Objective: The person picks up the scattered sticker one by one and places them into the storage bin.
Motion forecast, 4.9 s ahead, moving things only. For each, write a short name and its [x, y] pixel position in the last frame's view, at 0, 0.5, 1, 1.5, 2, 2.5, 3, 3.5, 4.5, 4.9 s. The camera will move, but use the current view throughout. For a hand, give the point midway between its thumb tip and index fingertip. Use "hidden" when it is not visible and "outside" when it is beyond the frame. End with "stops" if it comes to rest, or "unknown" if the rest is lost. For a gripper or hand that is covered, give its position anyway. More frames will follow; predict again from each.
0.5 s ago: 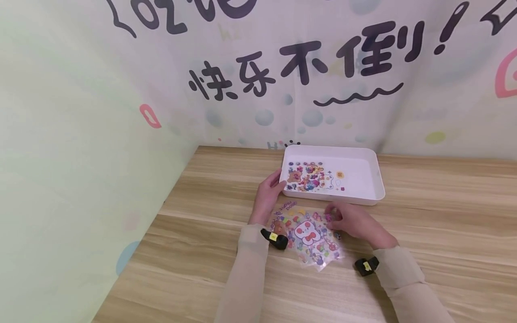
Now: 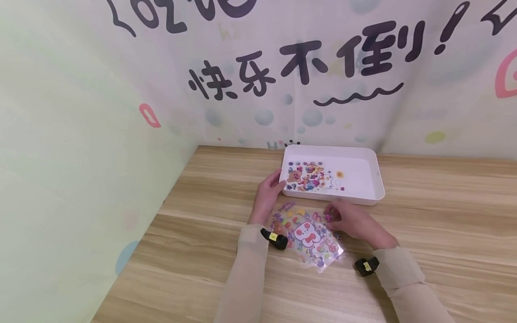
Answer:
clear sticker sheet with small colorful stickers: [312, 234] [312, 235] [314, 234] [321, 234] [327, 230] [332, 227] [336, 220] [340, 214] [342, 192] [338, 180]
right hand: [325, 220] [324, 216] [327, 214] [334, 214] [341, 209] [349, 205] [356, 198] [361, 195] [366, 188] [364, 187]

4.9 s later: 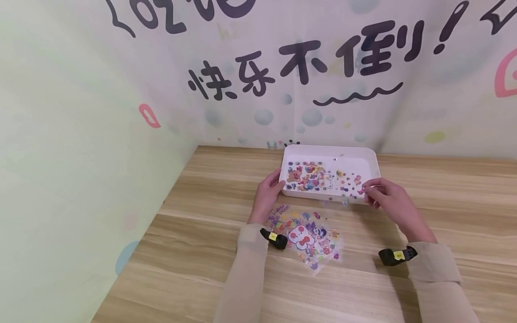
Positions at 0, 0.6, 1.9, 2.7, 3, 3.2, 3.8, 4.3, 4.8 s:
clear sticker sheet with small colorful stickers: [338, 180] [336, 172] [326, 171] [319, 173] [319, 172] [316, 172] [314, 170] stops
right hand: [363, 187] [362, 183] [348, 178] [341, 176] [340, 176] [338, 175] [335, 172] [331, 173] [331, 176]

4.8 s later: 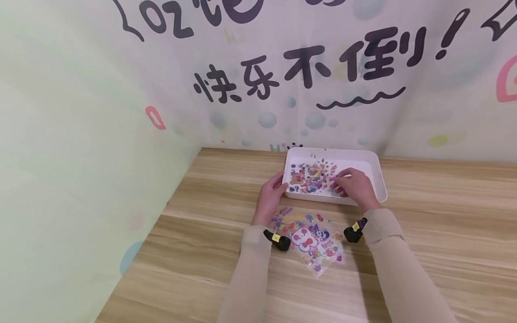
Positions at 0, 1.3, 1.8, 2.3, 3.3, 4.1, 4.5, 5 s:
right hand: [334, 178] [328, 187] [326, 190] [325, 192] [325, 192] [327, 181] [329, 178] [331, 178]

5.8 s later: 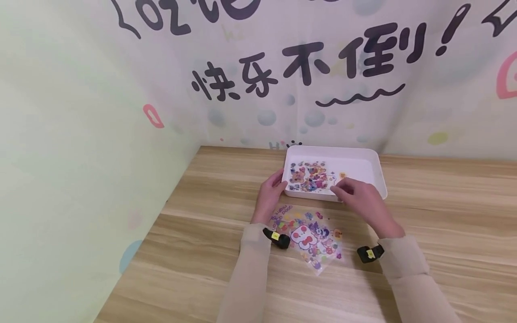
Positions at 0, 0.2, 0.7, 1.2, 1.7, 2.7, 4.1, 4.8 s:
right hand: [332, 191] [328, 195] [327, 199] [323, 204] [324, 208] [317, 217] [319, 214] [324, 205]

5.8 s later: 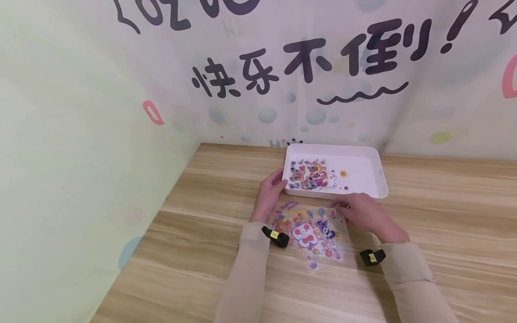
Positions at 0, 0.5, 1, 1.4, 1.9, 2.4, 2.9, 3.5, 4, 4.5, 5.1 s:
clear sticker sheet with purple cartoon characters: [319, 231] [320, 229] [327, 225] [333, 222] [341, 217] [344, 211] [342, 195] [339, 186] [336, 179] [334, 172] [333, 166]
clear sticker sheet with white and red bunny: [305, 235] [307, 233] [308, 230] [309, 224] [303, 244] stops
right hand: [332, 209] [335, 203] [340, 200] [348, 197] [358, 192] [364, 190] [369, 185] [370, 182] [366, 181] [364, 179] [361, 175]

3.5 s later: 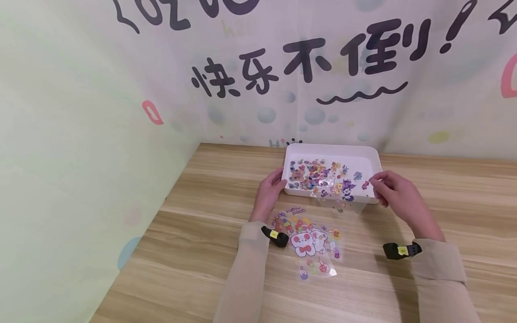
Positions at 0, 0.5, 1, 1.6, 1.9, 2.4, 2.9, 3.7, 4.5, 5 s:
clear sticker sheet with purple cartoon characters: [338, 186] [335, 179] [334, 171] [332, 165] [329, 165] [326, 163] [323, 161] [316, 163] [313, 164] [312, 165]
right hand: [369, 182] [365, 180] [364, 179] [360, 175] [356, 174] [352, 171] [348, 170] [339, 168] [334, 168] [333, 169]

